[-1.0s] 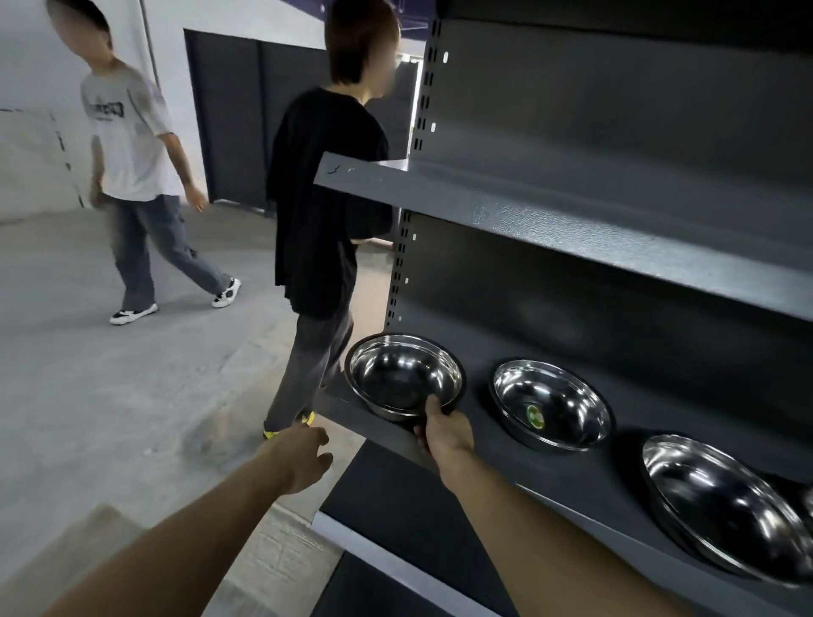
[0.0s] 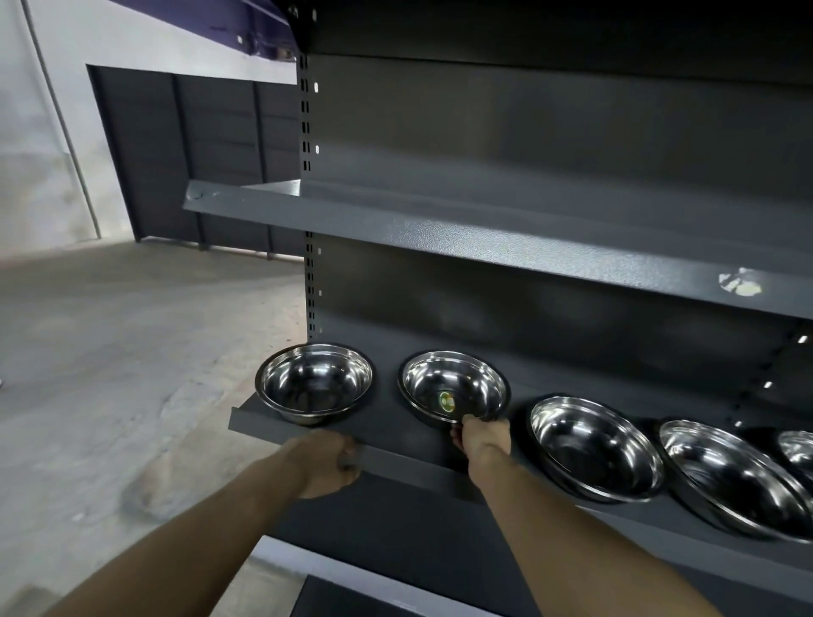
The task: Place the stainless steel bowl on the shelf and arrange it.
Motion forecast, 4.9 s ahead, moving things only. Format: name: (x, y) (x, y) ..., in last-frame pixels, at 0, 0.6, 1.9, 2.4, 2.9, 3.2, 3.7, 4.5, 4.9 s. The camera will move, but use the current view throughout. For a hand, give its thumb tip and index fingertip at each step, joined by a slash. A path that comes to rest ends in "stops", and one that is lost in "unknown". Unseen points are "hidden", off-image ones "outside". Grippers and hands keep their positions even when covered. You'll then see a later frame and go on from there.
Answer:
stainless steel bowl with green sticker: (453, 388) (457, 412) stops
stainless steel bowl: (594, 448) (594, 448) (593, 447) (625, 459) (650, 465) (647, 464) (629, 460) stops
stainless steel bowl: (734, 478) (734, 478) (734, 478) (734, 478) (734, 478) (734, 478) (734, 478) (751, 468) (749, 471)
left hand: (352, 469)/(347, 466) (373, 426)/(376, 400) (467, 428)/(475, 413) (548, 512)/(544, 491) (571, 524)/(560, 498) (563, 520)/(551, 479) (561, 518)/(551, 477) (653, 523)/(642, 488) (755, 562)/(731, 515)
right hand: (467, 421)/(479, 418) (498, 436)/(520, 438) (630, 488)/(620, 498) (685, 499)/(678, 503) (708, 509)/(706, 500) (700, 501)/(702, 495) (673, 494)/(671, 501) outside outside

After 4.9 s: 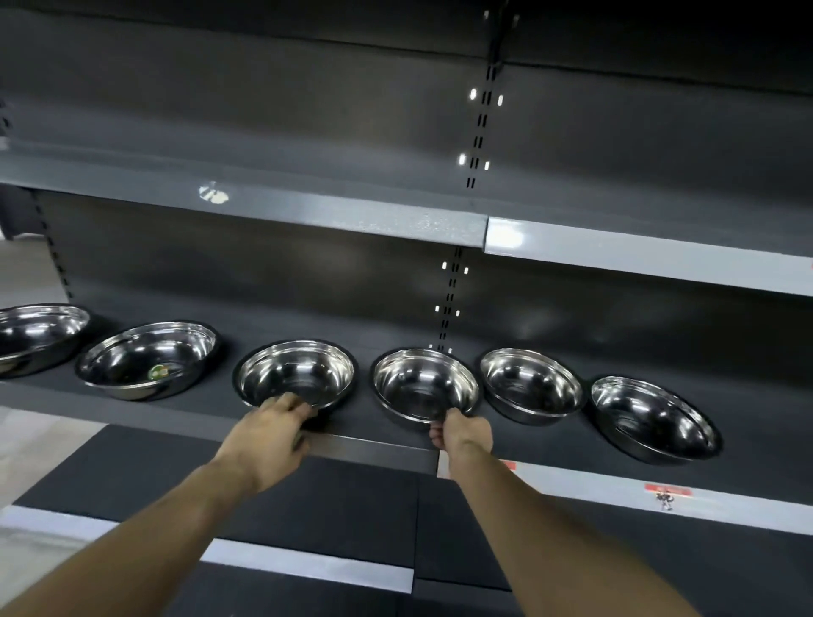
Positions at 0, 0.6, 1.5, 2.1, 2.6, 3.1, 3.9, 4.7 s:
stainless steel bowl: (426, 384) (446, 400) stops
stainless steel bowl: (530, 384) (530, 384) (539, 380) (583, 393) (596, 416) (602, 425) (610, 425) (646, 431)
stainless steel bowl: (653, 417) (653, 417) (653, 417) (653, 417) (653, 417) (653, 417) (653, 417) (684, 434)
left hand: (308, 433)/(318, 404) (364, 448)/(374, 422) (401, 433)/(406, 406) (456, 460)/(452, 429) (474, 467)/(472, 436) (458, 482)/(454, 448) (448, 477)/(447, 445) (597, 481)/(595, 459)
right hand: (452, 415)/(438, 426) (486, 428)/(480, 434) (549, 405)/(538, 416) (622, 421)/(610, 436) (650, 445)/(634, 465) (651, 467)/(630, 469) (650, 475)/(631, 470) (810, 488)/(805, 491)

